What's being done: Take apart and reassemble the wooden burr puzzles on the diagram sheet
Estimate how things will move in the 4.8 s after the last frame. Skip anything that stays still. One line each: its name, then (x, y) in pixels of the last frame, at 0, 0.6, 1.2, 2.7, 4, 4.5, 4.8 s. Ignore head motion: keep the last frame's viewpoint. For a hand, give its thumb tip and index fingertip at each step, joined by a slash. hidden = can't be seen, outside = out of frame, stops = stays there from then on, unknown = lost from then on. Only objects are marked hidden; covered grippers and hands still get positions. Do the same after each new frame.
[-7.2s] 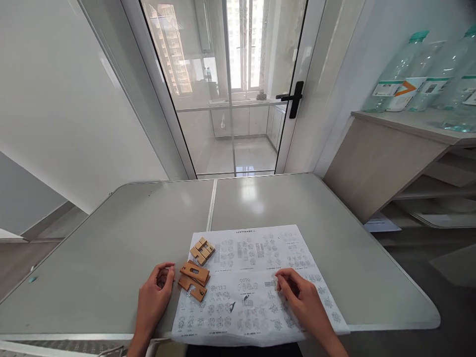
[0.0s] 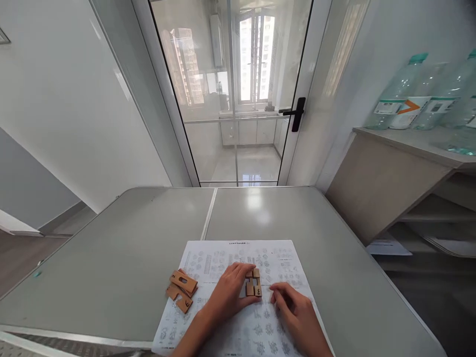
small light wooden burr puzzle: (253, 283) (258, 283) (241, 288) (227, 293) (223, 289) (232, 298) (238, 301)
left hand: (255, 298)/(255, 268) (240, 292)/(240, 286) (232, 285)/(244, 290) (236, 306)/(239, 297) (229, 300)/(220, 274) (238, 315)/(229, 280) (243, 320)/(233, 282)
right hand: (274, 290)/(269, 292) (265, 299)/(261, 274) (241, 307)/(248, 276) (234, 291)/(236, 285) (255, 294)/(258, 296) (244, 305)/(247, 311) (244, 311)/(248, 297)

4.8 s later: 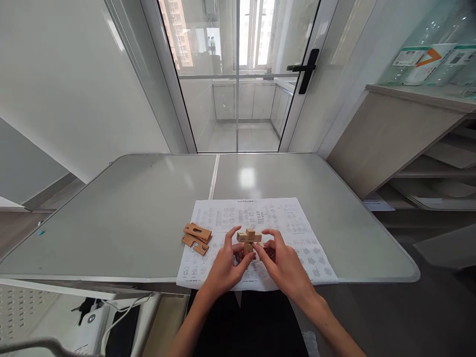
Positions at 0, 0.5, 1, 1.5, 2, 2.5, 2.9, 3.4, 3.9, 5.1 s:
small light wooden burr puzzle: (249, 240) (248, 242) (248, 244) (246, 245) (245, 248) (245, 246) (242, 245) (244, 250) (278, 211) (290, 208)
left hand: (255, 253)/(242, 227) (254, 254)/(245, 230) (251, 257)/(246, 229) (255, 257)/(248, 232) (257, 262)/(249, 231) (255, 261)/(249, 231) (250, 252)/(248, 252) (254, 266)/(251, 242) (248, 248)/(246, 231) (246, 245)/(248, 241)
right hand: (256, 244)/(258, 237) (259, 245)/(260, 235) (251, 253)/(249, 239) (255, 244)/(253, 248) (253, 241)/(258, 258) (252, 238)/(260, 260) (249, 243)/(256, 263) (251, 245)/(256, 271) (284, 209)/(283, 226) (278, 229)/(285, 244)

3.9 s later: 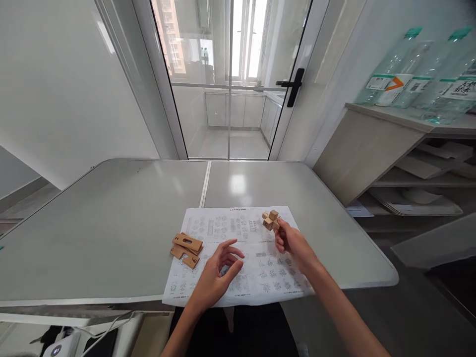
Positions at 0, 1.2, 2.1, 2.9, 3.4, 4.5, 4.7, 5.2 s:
small light wooden burr puzzle: (271, 220) (284, 217) stops
flat wooden piece with oval slot: (187, 242) (187, 242) (187, 242) (187, 242) (187, 242) (190, 243) (191, 244) (204, 251)
notched flat wooden piece marked 2: (184, 256) (184, 256) (184, 256) (184, 256) (184, 256) (186, 258) (186, 259) (195, 263)
left hand: (241, 260)/(240, 242) (240, 257)/(242, 252) (239, 256)/(241, 253) (237, 257)/(240, 254) (237, 258)/(240, 254) (199, 249)/(181, 235) (199, 250)/(183, 235) (209, 261)/(197, 238)
right hand: (277, 219)/(276, 236) (272, 239)/(278, 254) (271, 238)/(275, 252) (272, 238)/(276, 252) stops

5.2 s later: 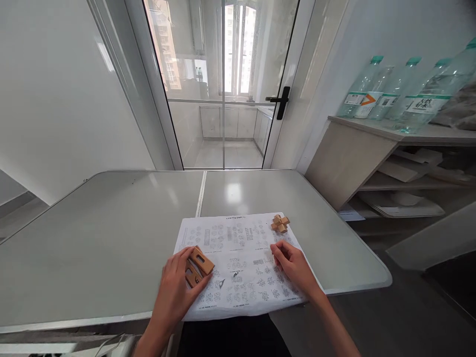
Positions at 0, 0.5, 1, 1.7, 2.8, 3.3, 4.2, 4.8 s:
flat wooden piece with oval slot: (202, 261) (233, 261) (236, 254) (244, 245) (241, 246) stops
notched flat wooden piece marked 2: (193, 275) (217, 273) (210, 262) (231, 253) (231, 252) (228, 255) (230, 253) (232, 252)
left hand: (207, 271)/(195, 248) (233, 285)/(219, 249) (209, 269)/(206, 268) (227, 255)/(231, 263) (229, 251)/(225, 265) (226, 252)/(223, 268) (230, 250)/(225, 266) (231, 249)/(226, 263)
right hand: (272, 244)/(276, 258) (238, 270)/(240, 268) (237, 260)/(242, 270) (247, 252)/(245, 258) (247, 260)/(241, 241) (245, 265)/(234, 249) (247, 265)/(240, 245) (247, 264)/(240, 244)

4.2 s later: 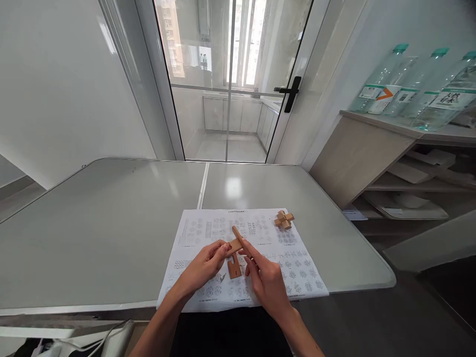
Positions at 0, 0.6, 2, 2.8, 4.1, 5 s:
flat wooden piece with oval slot: (240, 239) (242, 240) (252, 237) (245, 246) (268, 269) (262, 273)
notched flat wooden piece marked 2: (233, 247) (234, 246) (247, 244) (246, 254) (257, 274) (240, 278)
notched flat wooden piece marked 1: (234, 266) (234, 266) (231, 260) (223, 244) (247, 275) (251, 286)
left hand: (233, 243)/(227, 259) (234, 242)/(227, 257) (237, 253)/(234, 244) (229, 256)/(213, 223) (256, 310)/(235, 236) (259, 322)/(246, 245)
right hand: (249, 260)/(243, 239) (250, 258)/(244, 238) (257, 247)/(253, 232) (253, 252)/(245, 242) (265, 272)/(248, 269) (260, 275)/(239, 267)

